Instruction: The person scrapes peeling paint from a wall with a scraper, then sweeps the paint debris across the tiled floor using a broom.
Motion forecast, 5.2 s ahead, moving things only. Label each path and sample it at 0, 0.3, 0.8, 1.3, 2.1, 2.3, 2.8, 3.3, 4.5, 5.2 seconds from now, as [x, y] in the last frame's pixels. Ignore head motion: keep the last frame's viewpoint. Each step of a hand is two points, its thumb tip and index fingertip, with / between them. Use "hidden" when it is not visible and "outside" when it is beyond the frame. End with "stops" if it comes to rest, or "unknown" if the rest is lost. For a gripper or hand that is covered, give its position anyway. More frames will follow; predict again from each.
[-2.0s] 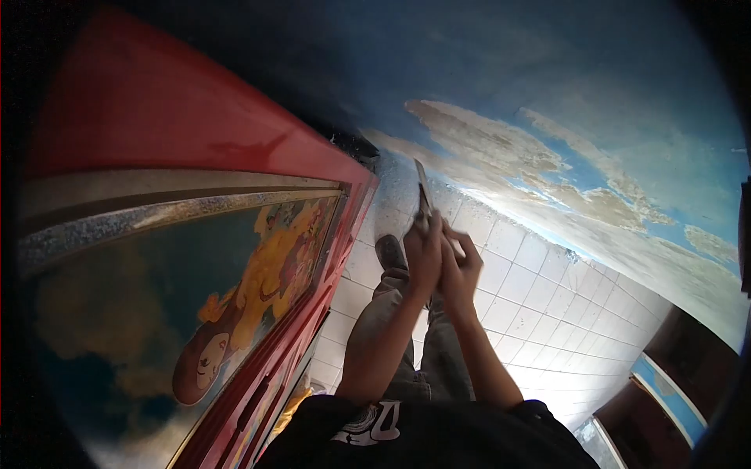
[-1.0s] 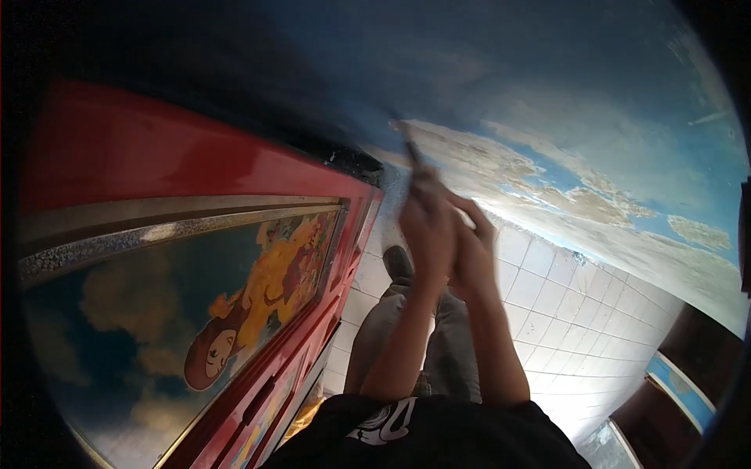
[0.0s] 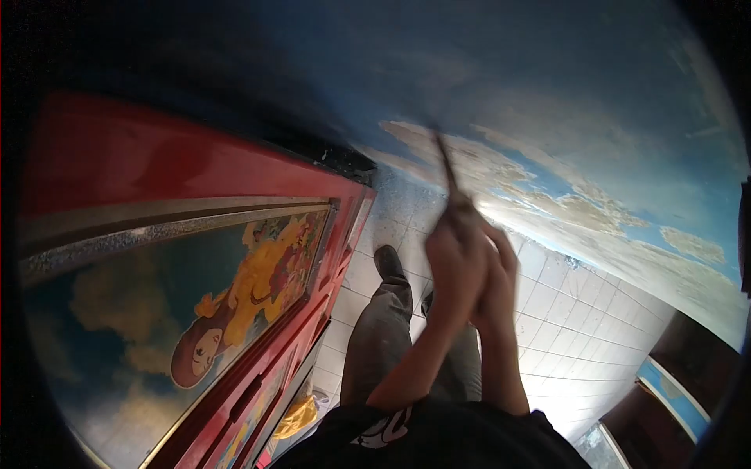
paint scraper with green handle: [452, 182] [394, 191] [430, 189] [472, 261] [581, 272] [570, 271] [564, 276] [562, 282] [454, 267] [516, 347]
small metal hand tool: [460, 218] [397, 209] [433, 217] [457, 275] [449, 306] [476, 308] [456, 312] [433, 316] [425, 287] [402, 342]
left hand: [462, 210]/[463, 202] [415, 193]/[415, 189] [457, 206]/[455, 215] [475, 268]/[460, 244] [472, 295]/[472, 278] [491, 300]/[493, 285] [477, 301]/[482, 291] [453, 301]/[459, 292] [434, 292]/[433, 286] [409, 346]/[407, 340]
right hand: [476, 240]/[465, 223] [429, 227]/[420, 211] [465, 243]/[452, 228] [482, 301]/[484, 280] [582, 310]/[584, 287] [574, 303]/[576, 281] [562, 306]/[564, 285] [563, 316]/[561, 296] [463, 284]/[466, 282] [516, 359]/[519, 353]

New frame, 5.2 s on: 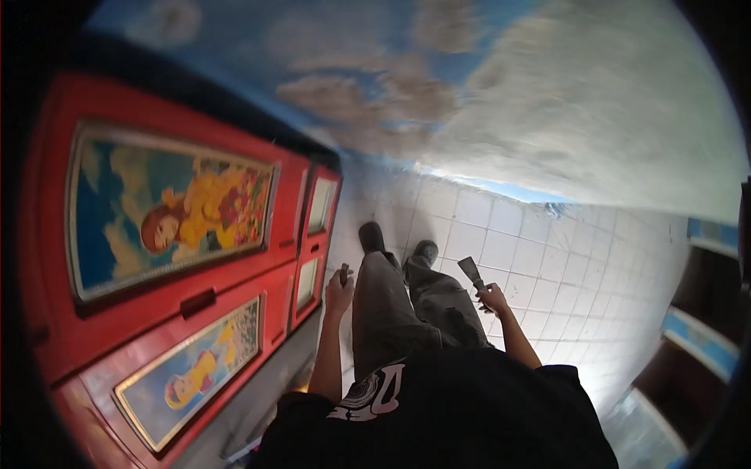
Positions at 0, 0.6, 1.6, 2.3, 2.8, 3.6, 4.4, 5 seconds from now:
paint scraper with green handle: [476, 281] [436, 263] [445, 467] [463, 437] [432, 447] [462, 417] [494, 440] [461, 445]
blue broom: [295, 410] [295, 410] [295, 410] [295, 410] [328, 345] [376, 237] [436, 229] [414, 266]
small metal hand tool: [344, 274] hidden [375, 353] [423, 315] stops
left hand: [350, 278]/[350, 274] [443, 293]/[438, 280] [443, 465]/[446, 459] [460, 436]/[462, 431] [431, 445]/[432, 441] [467, 413]/[465, 410] [498, 435]/[494, 433] [470, 441]/[464, 439]
right hand: [477, 292]/[483, 289] [453, 300]/[444, 290] [376, 358]/[369, 353] [270, 428]/[270, 428] [314, 347]/[313, 347] [393, 192]/[379, 187] [466, 226]/[467, 217] [444, 256]/[445, 241]

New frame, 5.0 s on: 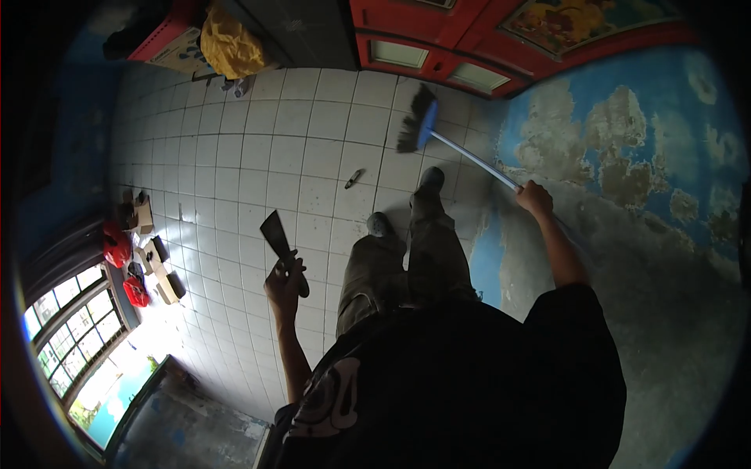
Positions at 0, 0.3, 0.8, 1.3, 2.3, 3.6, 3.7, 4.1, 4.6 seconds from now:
paint scraper with green handle: [285, 253] [310, 236] [363, 171] [368, 109] [374, 142] [311, 277] [288, 300] [256, 337] [258, 343]
blue broom: [481, 163] [542, 174] [521, 150] [519, 153] [520, 251] [450, 258] [463, 278] [400, 279] [437, 323]
left hand: [299, 263]/[295, 253] [324, 241]/[320, 234] [382, 180]/[373, 172] [382, 121]/[377, 118] [384, 159]/[382, 150] [321, 297]/[314, 282] [300, 313]/[294, 299] [267, 350]/[264, 339] [266, 353]/[265, 345]
right hand: [521, 191]/[528, 192] [573, 202]/[579, 207] [558, 173]/[564, 179] [564, 183]/[568, 190] [530, 270]/[531, 274] [480, 311]/[487, 316] [468, 302]/[476, 306] [429, 308]/[440, 310] [453, 365]/[460, 368]

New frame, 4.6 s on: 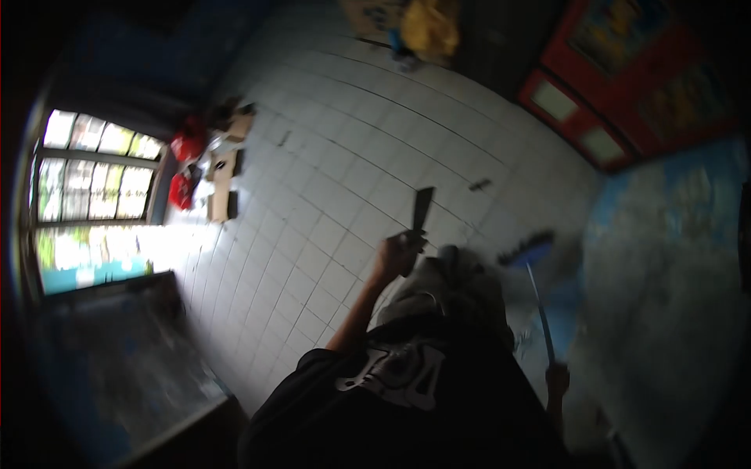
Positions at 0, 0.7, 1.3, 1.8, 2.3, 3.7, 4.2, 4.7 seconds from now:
paint scraper with green handle: [417, 229] [442, 235] [385, 314] [373, 344] [358, 308] [318, 222] [322, 237] [306, 238]
blue broom: [543, 319] [542, 366] [480, 289] [521, 331] [506, 324] [464, 375] [448, 325] [470, 387]
left hand: [421, 244]/[421, 236] [446, 249]/[445, 242] [394, 324]/[394, 316] [383, 354]/[381, 347] [364, 319]/[365, 311] [321, 234]/[324, 228] [323, 249]/[327, 242] [310, 248]/[313, 242]
right hand: [550, 364]/[553, 370] [541, 399]/[541, 405] [485, 300]/[490, 304] [529, 366]/[532, 370] [522, 372]/[525, 379] [459, 394]/[461, 399] [449, 367]/[449, 374] [464, 409]/[467, 412]

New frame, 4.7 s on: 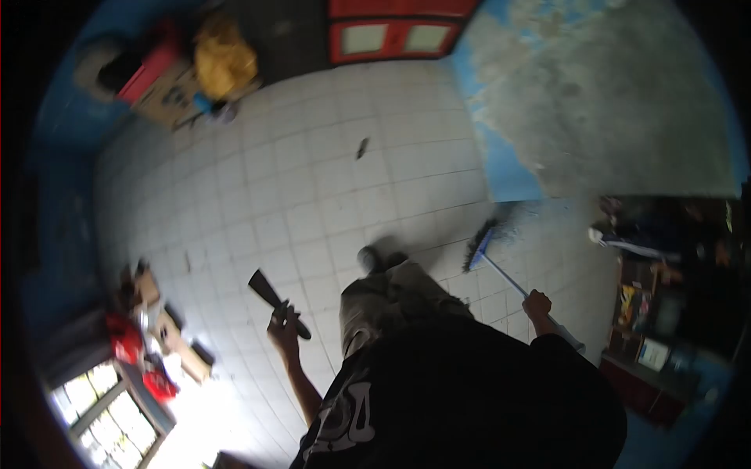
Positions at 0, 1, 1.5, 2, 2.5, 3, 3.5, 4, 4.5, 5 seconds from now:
paint scraper with green handle: [279, 305] [395, 145] [363, 106] [325, 51] [355, 44] [403, 49] [398, 34] outside outside outside
blue broom: [512, 281] [492, 184] [480, 107] [493, 90] [479, 108] [500, 82] [472, 66] [495, 45] [501, 40] [488, 50]
left hand: [290, 309]/[287, 302] [406, 156]/[400, 151] [375, 113]/[369, 111] [336, 54]/[333, 55] [370, 48]/[362, 51] [414, 53]/[406, 54] [410, 39]/[402, 40] outside outside outside
right hand: [526, 299]/[530, 299] [511, 207]/[510, 209] [496, 117]/[497, 119] [519, 101]/[518, 104] [501, 122]/[502, 122] [523, 98]/[522, 98] [480, 71]/[481, 74] [514, 52]/[512, 57] [510, 47]/[511, 52] [495, 59]/[494, 62]

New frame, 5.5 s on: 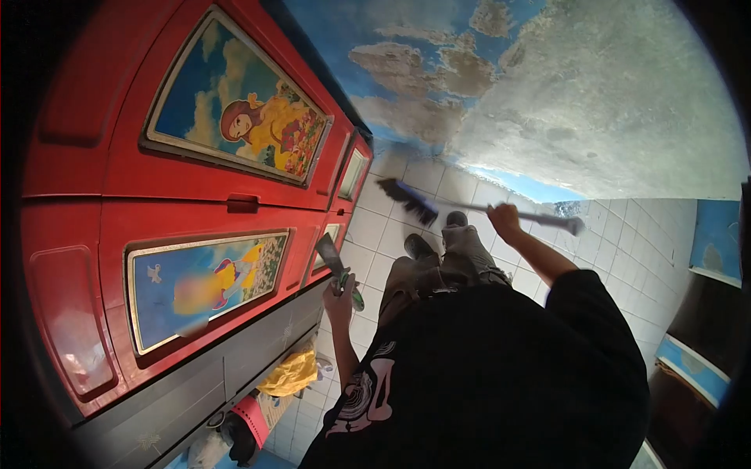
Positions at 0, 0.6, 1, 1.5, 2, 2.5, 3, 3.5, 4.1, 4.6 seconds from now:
paint scraper with green handle: [339, 272] [347, 261] [359, 244] [349, 284] [339, 310] [340, 356] [420, 416] [409, 406] [342, 377] [318, 344]
blue broom: [479, 209] [533, 251] [548, 308] [514, 242] [521, 225] [366, 259] [298, 306] [273, 329] [279, 324] [279, 324]
left hand: [352, 278]/[348, 271] [357, 268]/[354, 260] [369, 254]/[367, 245] [361, 291]/[357, 284] [349, 312]/[346, 309] [348, 355]/[350, 353] [419, 412]/[421, 408] [410, 401]/[411, 398] [348, 373]/[346, 371] [330, 343]/[327, 339]
right hand: [492, 215]/[492, 211] [557, 272]/[553, 262] [558, 328]/[563, 325] [531, 263]/[535, 260] [538, 230]/[541, 228] [364, 261]/[367, 258] [288, 315]/[288, 311] [271, 344]/[271, 340] [181, 246]/[206, 222] [273, 281]/[276, 267]

